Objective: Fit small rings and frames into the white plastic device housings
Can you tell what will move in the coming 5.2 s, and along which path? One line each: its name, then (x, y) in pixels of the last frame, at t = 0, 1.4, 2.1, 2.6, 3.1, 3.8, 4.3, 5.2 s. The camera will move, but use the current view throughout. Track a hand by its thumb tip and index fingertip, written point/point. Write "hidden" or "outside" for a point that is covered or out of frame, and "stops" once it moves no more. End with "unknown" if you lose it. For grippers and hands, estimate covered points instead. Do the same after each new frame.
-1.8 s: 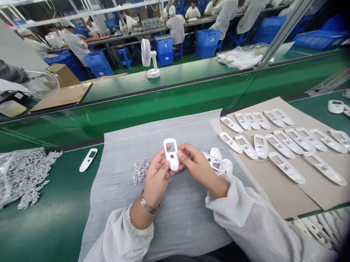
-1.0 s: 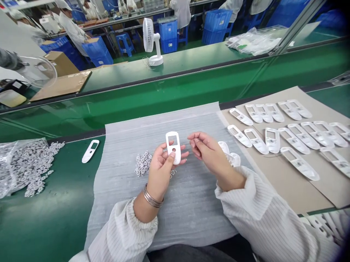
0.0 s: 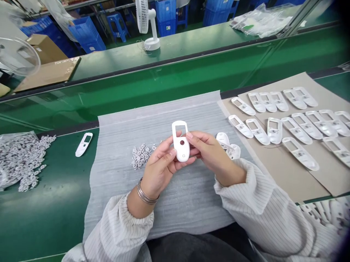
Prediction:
white plastic device housing: (181, 141) (177, 139) (176, 139) (175, 138) (177, 139) (177, 139) (162, 133) (160, 141)
white plastic device housing: (220, 147) (220, 147) (220, 147) (220, 147) (220, 147) (220, 147) (220, 147) (183, 138)
left hand: (178, 148)/(182, 133) (173, 147)/(175, 127) (173, 146)/(175, 128) (174, 147)/(173, 128) (174, 147)/(171, 127) (174, 147)/(175, 131) (162, 140)/(162, 132) (176, 150)/(164, 138)
right hand: (184, 134)/(179, 143) (199, 120)/(190, 122) (201, 118)/(190, 128) (173, 157)/(177, 135) (184, 142)/(179, 138) (183, 143)/(180, 138) (219, 122)/(213, 114) (189, 139)/(180, 139)

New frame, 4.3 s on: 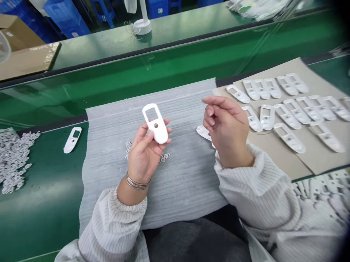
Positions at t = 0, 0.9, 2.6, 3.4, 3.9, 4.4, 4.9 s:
white plastic device housing: (155, 123) (153, 132) (157, 140) (159, 143) (158, 142) (159, 142) (154, 139)
white plastic device housing: (207, 135) (177, 127) (171, 131) (175, 132) (176, 132) (176, 132) (193, 124)
left hand: (156, 131)/(155, 122) (170, 140)/(158, 129) (178, 138)/(168, 136) (174, 139)/(172, 135) (172, 139)/(172, 135) (173, 139)/(172, 136) (145, 127)/(162, 125)
right hand: (214, 110)/(208, 102) (184, 129)/(175, 128) (169, 134)/(173, 139) (180, 128)/(179, 140) (182, 129)/(181, 142) (181, 129)/(182, 142) (195, 123)/(201, 133)

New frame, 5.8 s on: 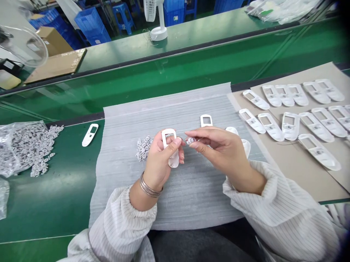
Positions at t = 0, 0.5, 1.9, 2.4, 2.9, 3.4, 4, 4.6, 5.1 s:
white plastic device housing: (171, 148) (170, 147) (179, 139) (181, 141) (182, 140) (185, 139) (189, 141) (192, 124) (254, 100)
small grey ring-shaped insert: (190, 140) (187, 141) (182, 146) (184, 147) (184, 146) (185, 144) (187, 146) (194, 127) hidden
left hand: (183, 137)/(175, 134) (181, 137)/(176, 132) (183, 140)/(183, 129) (186, 142)/(185, 132) (186, 143)/(186, 130) (184, 141)/(189, 128) (185, 144)/(192, 129) (178, 141)/(176, 126) (177, 138)/(175, 132)
right hand: (188, 143)/(185, 135) (186, 143)/(184, 139) (186, 145)/(179, 128) (185, 147)/(174, 138) (185, 144)/(176, 132) (185, 146)/(178, 133) (184, 145)/(182, 140) (191, 133)/(185, 123) (259, 103)/(258, 94)

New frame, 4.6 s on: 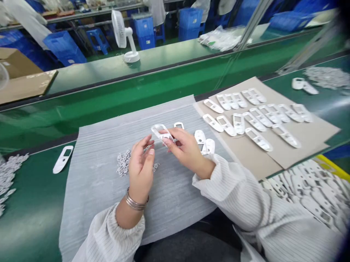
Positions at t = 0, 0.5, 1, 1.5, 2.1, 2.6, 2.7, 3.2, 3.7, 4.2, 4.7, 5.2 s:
white plastic device housing: (163, 134) (210, 108) (200, 108) stops
white plastic device housing: (179, 127) (179, 127) (179, 127) (179, 127) (179, 132) (127, 149) (128, 150) (140, 152) stops
left hand: (153, 150)/(150, 137) (152, 148)/(151, 143) (150, 146)/(148, 144) (151, 147)/(149, 143) (152, 147)/(152, 144) (133, 141)/(139, 138) (128, 140)/(139, 137) (131, 141)/(152, 140) (133, 140)/(155, 141) (130, 140)/(155, 138) (128, 140)/(156, 138) (128, 143)/(157, 139)
right hand: (163, 141)/(157, 133) (214, 110)/(213, 103) (202, 123)/(211, 116) (199, 124)/(196, 114) (178, 138)/(180, 130) (156, 159)/(154, 156) (159, 167)/(158, 163) (165, 152)/(165, 156) (149, 166)/(157, 171) (153, 158)/(161, 172) (153, 160)/(163, 172) (152, 161)/(165, 172)

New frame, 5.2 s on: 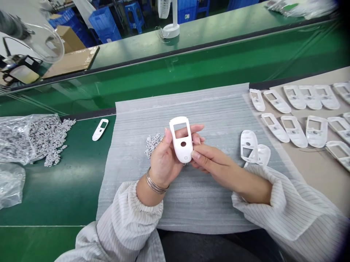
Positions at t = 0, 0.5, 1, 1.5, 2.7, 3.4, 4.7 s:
white plastic device housing: (182, 140) (181, 141) (183, 141) (182, 141) (178, 137) (192, 142) (194, 142)
small grey ring-shaped insert: hidden hidden hidden hidden (210, 132) (192, 143) (193, 144)
left hand: (165, 126)/(202, 128) (166, 125)/(201, 131) (167, 125)/(201, 133) (166, 125)/(201, 134) (194, 135)/(182, 128) (190, 140)/(197, 129) (194, 146)/(198, 130)
right hand: (190, 152)/(200, 168) (190, 157)/(196, 168) (194, 154)/(203, 168) (193, 154)/(201, 168) (207, 133)/(202, 118) (196, 141)/(191, 141) (193, 142)/(192, 139)

